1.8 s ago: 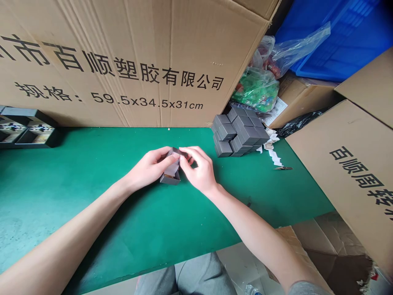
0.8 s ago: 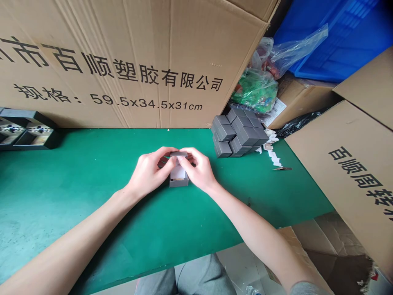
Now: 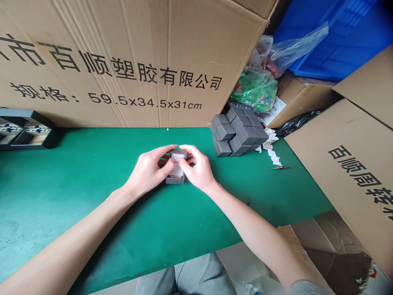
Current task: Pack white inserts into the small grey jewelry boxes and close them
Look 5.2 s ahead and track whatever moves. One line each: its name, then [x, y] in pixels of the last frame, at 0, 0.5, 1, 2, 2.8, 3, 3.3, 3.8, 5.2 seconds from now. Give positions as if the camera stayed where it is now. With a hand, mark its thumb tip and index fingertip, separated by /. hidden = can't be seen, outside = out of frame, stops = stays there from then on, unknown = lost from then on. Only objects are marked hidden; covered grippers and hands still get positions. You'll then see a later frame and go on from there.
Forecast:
small grey jewelry box: [176, 166] [174, 168] [176, 169] [175, 168] [176, 162] [177, 158] [174, 155] [174, 155] [156, 143]
white padded insert: hidden hidden hidden hidden hidden hidden hidden [274, 149] [170, 167]
left hand: [175, 158]/[177, 148] [174, 161]/[177, 152] [175, 162]/[178, 155] [172, 158]/[176, 154] [172, 149]/[173, 144] [174, 148]/[177, 146] [174, 149]/[175, 145] [175, 148]/[176, 144] [154, 139]/[155, 131]
right hand: [179, 158]/[178, 149] [178, 159]/[177, 152] [181, 157]/[179, 156] [179, 159]/[176, 154] [182, 154]/[182, 146] [182, 153]/[185, 143] [189, 153]/[191, 140] [270, 152]/[273, 143] [177, 174]/[163, 148]

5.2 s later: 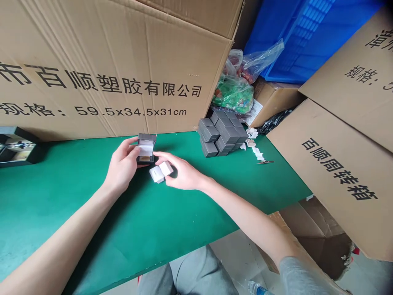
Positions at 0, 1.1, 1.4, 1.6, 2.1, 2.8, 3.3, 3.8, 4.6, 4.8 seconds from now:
small grey jewelry box: [146, 150] [143, 148] [145, 149] [146, 149] [155, 151] [161, 155] [160, 153] [162, 153] stops
white padded insert: [161, 171] [157, 175] [154, 174] [155, 172] [160, 161] [160, 159] stops
left hand: [143, 146]/[144, 139] [138, 149]/[139, 139] [139, 149]/[141, 138] [140, 148]/[142, 137] [149, 150]/[149, 139] [153, 156]/[156, 142] [155, 158]/[158, 142] [156, 157]/[159, 144] stops
right hand: [168, 178]/[153, 154] [174, 174]/[158, 171] [160, 181]/[155, 179] [159, 179]/[155, 176] [163, 168]/[159, 164] [163, 167]/[161, 163] [165, 163]/[162, 160] [165, 164]/[162, 161] [166, 165]/[163, 164] [165, 166]/[163, 164]

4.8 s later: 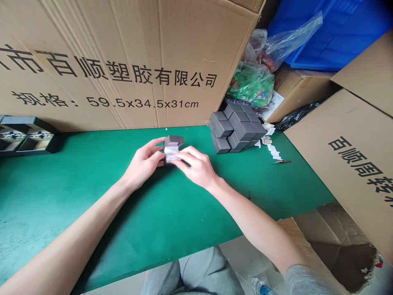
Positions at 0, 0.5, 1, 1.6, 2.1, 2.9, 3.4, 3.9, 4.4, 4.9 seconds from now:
left hand: [167, 153]/[170, 138] [174, 161]/[171, 135] [173, 160]/[170, 134] [173, 152]/[171, 134] [168, 149]/[168, 135] [171, 150]/[170, 134] [173, 154]/[171, 135] [174, 154]/[172, 135] [176, 160]/[176, 138] [176, 155]/[181, 144]
right hand: [174, 161]/[173, 159] [175, 160]/[171, 158] [176, 160]/[172, 158] [175, 160]/[171, 158] [180, 154]/[175, 152] [180, 156]/[174, 155] [179, 158]/[177, 162] [180, 155]/[178, 157] [177, 155]/[176, 147] [177, 152]/[175, 148]

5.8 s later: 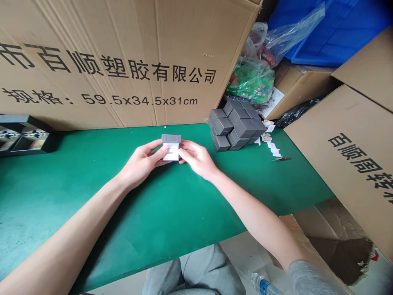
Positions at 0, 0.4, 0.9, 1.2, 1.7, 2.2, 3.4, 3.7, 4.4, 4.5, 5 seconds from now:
white padded insert: [171, 152] [170, 152] [172, 153] [174, 155] [173, 152] [172, 151] [174, 153] [174, 154] [173, 160] [173, 161] [173, 155]
left hand: [172, 147]/[177, 141] [171, 147]/[177, 143] [171, 148]/[177, 142] [174, 152]/[178, 140] [178, 162]/[179, 139] [177, 158]/[178, 137] [174, 152]/[180, 142] [175, 152]/[179, 143] [176, 152]/[178, 148] [176, 154]/[177, 147] [175, 151]/[177, 145]

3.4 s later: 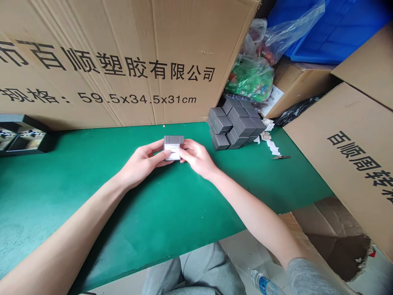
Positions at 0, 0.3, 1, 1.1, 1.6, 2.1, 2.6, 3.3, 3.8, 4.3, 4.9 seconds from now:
small grey jewelry box: [173, 148] [173, 149] [173, 153] [173, 154] [171, 149] [172, 154] [177, 161] [178, 150] [176, 153] stops
white padded insert: [173, 152] [173, 153] [171, 159] [172, 160] [171, 154] [172, 157] [177, 163] [178, 149] [176, 153] hidden hidden
left hand: [173, 151]/[179, 141] [173, 151]/[178, 142] [175, 152]/[176, 147] [175, 153]/[176, 146] [174, 150]/[176, 144] [172, 149]/[176, 145] [176, 156]/[173, 154] [176, 156]/[175, 140] [176, 160]/[177, 145] [177, 157]/[176, 147] [180, 165]/[173, 149]
right hand: [175, 150]/[175, 144] [174, 151]/[177, 146] [172, 153]/[175, 149] [173, 155]/[174, 148] [174, 150]/[176, 144] [175, 151]/[173, 149] [175, 154]/[174, 144] [190, 131]/[182, 141] [187, 143]/[177, 144] [181, 153]/[176, 144] [177, 163]/[173, 148]

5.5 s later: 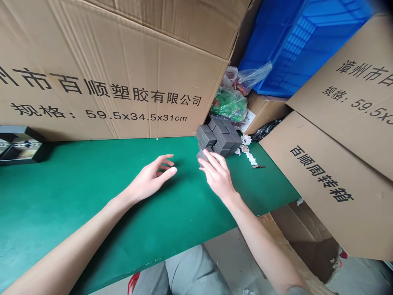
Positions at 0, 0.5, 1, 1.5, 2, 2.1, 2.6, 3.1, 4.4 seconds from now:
small grey jewelry box: [203, 157] [210, 153] [209, 150] stops
small grey jewelry box: [25, 146] [25, 146] [25, 146] [25, 146] [25, 146] [25, 146] [25, 146] [14, 148] [155, 159]
left hand: [176, 170]/[175, 159] [176, 169]/[176, 160] [176, 170]/[176, 162] [176, 170]/[176, 163] [176, 170]/[177, 163] [176, 170]/[177, 163] [174, 169]/[176, 164] [51, 141]/[55, 133] [131, 146]/[135, 144]
right hand: [203, 168]/[194, 160] [204, 159]/[199, 154] [204, 154]/[201, 149] [203, 156]/[200, 150] [206, 153]/[203, 147] [206, 153]/[203, 147] [230, 163]/[224, 156] [252, 168]/[251, 161] [245, 162]/[244, 157]

